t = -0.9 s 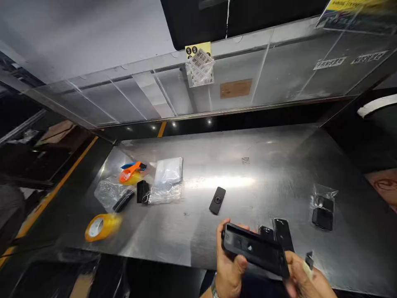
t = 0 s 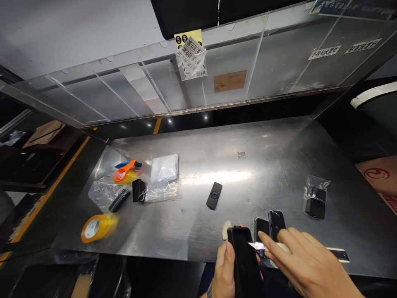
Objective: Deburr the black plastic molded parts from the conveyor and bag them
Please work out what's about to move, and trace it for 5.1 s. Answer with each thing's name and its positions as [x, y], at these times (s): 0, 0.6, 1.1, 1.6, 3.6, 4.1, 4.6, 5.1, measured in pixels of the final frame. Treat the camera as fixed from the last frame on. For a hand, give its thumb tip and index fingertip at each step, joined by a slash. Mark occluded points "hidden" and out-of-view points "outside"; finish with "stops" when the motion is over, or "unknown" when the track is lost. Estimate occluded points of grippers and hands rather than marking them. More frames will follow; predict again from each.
black plastic molded shell: [244, 261] [245, 261] [246, 259] [253, 256] hidden hidden hidden [201, 226]
black plastic molded shell: [136, 191] [136, 191] [136, 191] [136, 191] hidden outside outside [344, 243]
black plastic molded shell: [141, 190] [141, 190] [141, 190] [141, 190] hidden outside outside outside
slim deburring knife: [273, 248] [274, 243] [277, 239] [317, 256] hidden outside outside outside
left hand: [227, 240]/[252, 247] [233, 241]/[248, 232] [234, 240]/[246, 233] [247, 228]/[283, 254] unknown
right hand: [274, 248]/[260, 234] [277, 244]/[264, 233] [279, 238]/[266, 228] [303, 250]/[290, 237] unknown

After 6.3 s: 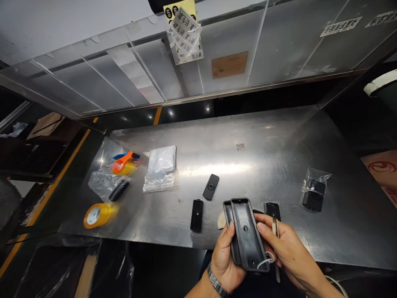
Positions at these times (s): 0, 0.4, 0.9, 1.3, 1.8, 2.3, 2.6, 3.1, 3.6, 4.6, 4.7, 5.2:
black plastic molded shell: [197, 215] [197, 215] [197, 215] [197, 215] [197, 215] [197, 215] [197, 215] [197, 215] [197, 215] [225, 224] [225, 224] [247, 238]
black plastic molded shell: [230, 228] [228, 233] [230, 237] [225, 237] [220, 234] [216, 234] [211, 234] [171, 209] [132, 179] [136, 180] stops
black plastic molded shell: [247, 233] [246, 239] [264, 235] [258, 233] [251, 230] [244, 229] [238, 231] [179, 210] [139, 176] [143, 176] stops
slim deburring knife: [275, 232] [274, 238] [295, 232] [287, 227] [275, 222] [268, 220] [262, 221] [220, 213] [210, 211] [240, 210] [245, 211] [281, 218]
left hand: [236, 221]/[247, 219] [233, 227]/[242, 221] [213, 219]/[247, 228] [211, 220]/[239, 226] [207, 218]/[232, 223] [203, 218]/[227, 221] [199, 216]/[221, 220] [172, 208]/[182, 206] [141, 174]/[139, 174] [209, 204]/[234, 215] [210, 204]/[236, 215] [233, 211]/[268, 240]
right hand: [254, 221]/[246, 217] [251, 230]/[246, 222] [267, 226]/[263, 217] [261, 223]/[255, 212] [252, 220]/[251, 211] [245, 219]/[245, 210] [239, 222]/[237, 212] [205, 215]/[207, 206] [204, 210]/[206, 215] [229, 207]/[230, 210] [234, 208]/[233, 207] [286, 222]/[274, 214]

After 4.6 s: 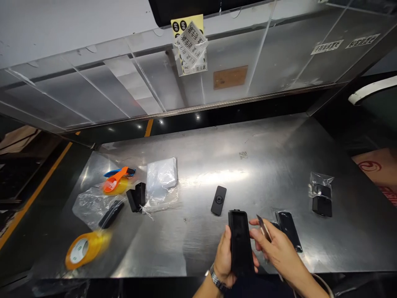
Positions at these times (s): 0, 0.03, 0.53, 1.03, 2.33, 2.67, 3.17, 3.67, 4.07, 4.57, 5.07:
black plastic molded shell: [241, 243] [241, 242] [275, 259] [286, 268] [272, 258] [282, 271] [289, 276] [296, 281] [299, 282] [303, 282] [278, 253]
slim deburring knife: [264, 229] [271, 230] [314, 235] [313, 234] [317, 236] [316, 232] [321, 238] [319, 240] [316, 242] [310, 258] [289, 238]
left hand: [227, 224]/[256, 234] [228, 224]/[259, 234] [261, 233]/[305, 264] [275, 240]/[306, 266] [257, 230]/[289, 237] [271, 239]/[307, 251] [268, 241]/[320, 290] [275, 247]/[306, 273] [276, 248]/[303, 270] [284, 253]/[296, 246] [255, 230]/[265, 228]
right hand: [253, 227]/[252, 229] [260, 227]/[255, 225] [323, 241]/[303, 231] [324, 237]/[322, 241] [325, 244]/[313, 244] [327, 241]/[310, 235] [333, 248]/[310, 235] unknown

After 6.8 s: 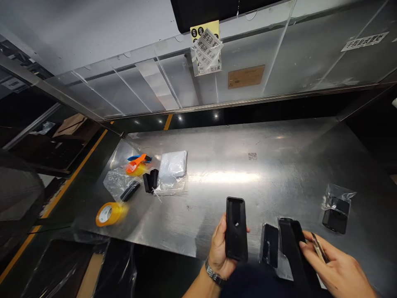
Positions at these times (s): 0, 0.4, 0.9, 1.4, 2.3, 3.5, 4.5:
black plastic molded shell: [236, 228] [208, 209] [212, 210] stops
black plastic molded shell: [300, 258] [279, 252] [263, 247] [257, 237] [256, 234] [272, 221] [263, 236]
slim deburring knife: [319, 248] [294, 248] [275, 252] [292, 250] [277, 244] [336, 258] [301, 247]
left hand: [225, 215]/[233, 211] [208, 202]/[204, 200] [259, 258]/[261, 224] [259, 260]/[245, 226] [257, 252]/[253, 235] [270, 233]/[248, 214] [257, 252]/[246, 228]
right hand: [300, 241]/[294, 239] [287, 241]/[278, 234] [274, 244]/[264, 236] [298, 253]/[290, 247] [282, 247]/[293, 269] [318, 238]/[306, 225] [280, 232]/[272, 219]

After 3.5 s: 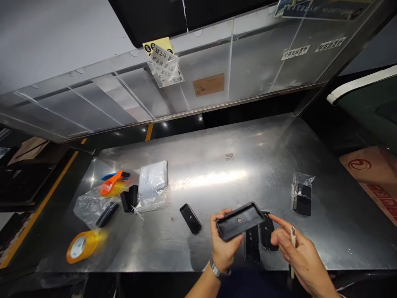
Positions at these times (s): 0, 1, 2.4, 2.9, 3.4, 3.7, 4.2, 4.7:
black plastic molded shell: [239, 221] [234, 237] hidden hidden [164, 228] stops
black plastic molded shell: hidden hidden outside [328, 172] [266, 243] [249, 257] [231, 254] [212, 256]
slim deburring knife: [293, 244] [266, 241] outside [360, 192] [288, 242] [266, 238] [250, 202] [259, 196]
left hand: [240, 233]/[222, 218] [231, 254]/[220, 232] unknown
right hand: [277, 229]/[271, 218] [247, 230]/[243, 217] outside [351, 178]/[329, 181] [289, 254]/[265, 250] [257, 247]/[243, 245] [243, 203]/[243, 200] [249, 196]/[248, 190]

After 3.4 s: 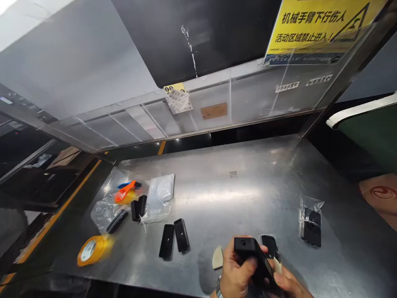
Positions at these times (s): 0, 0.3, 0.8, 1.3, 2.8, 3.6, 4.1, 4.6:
black plastic molded shell: [254, 261] [238, 273] [220, 267] [205, 271] [215, 286] [215, 286] [220, 295] [219, 296]
slim deburring knife: [277, 263] [255, 257] [248, 222] [260, 217] stops
beige wedge-shaped pad: [217, 257] [217, 257] [217, 257] [217, 257] [229, 285] [228, 284] [233, 285] outside
left hand: [255, 260]/[254, 245] [241, 270]/[240, 254] [223, 267]/[225, 255] [193, 253]/[197, 239] [218, 297]/[215, 265] [225, 294]/[215, 262] outside/[228, 274] outside/[228, 276]
right hand: [276, 275]/[257, 272] [247, 266]/[237, 264] [243, 222]/[243, 219] [250, 216]/[250, 210] [222, 277]/[230, 297] [227, 297]/[215, 264] outside/[219, 277] outside/[219, 282]

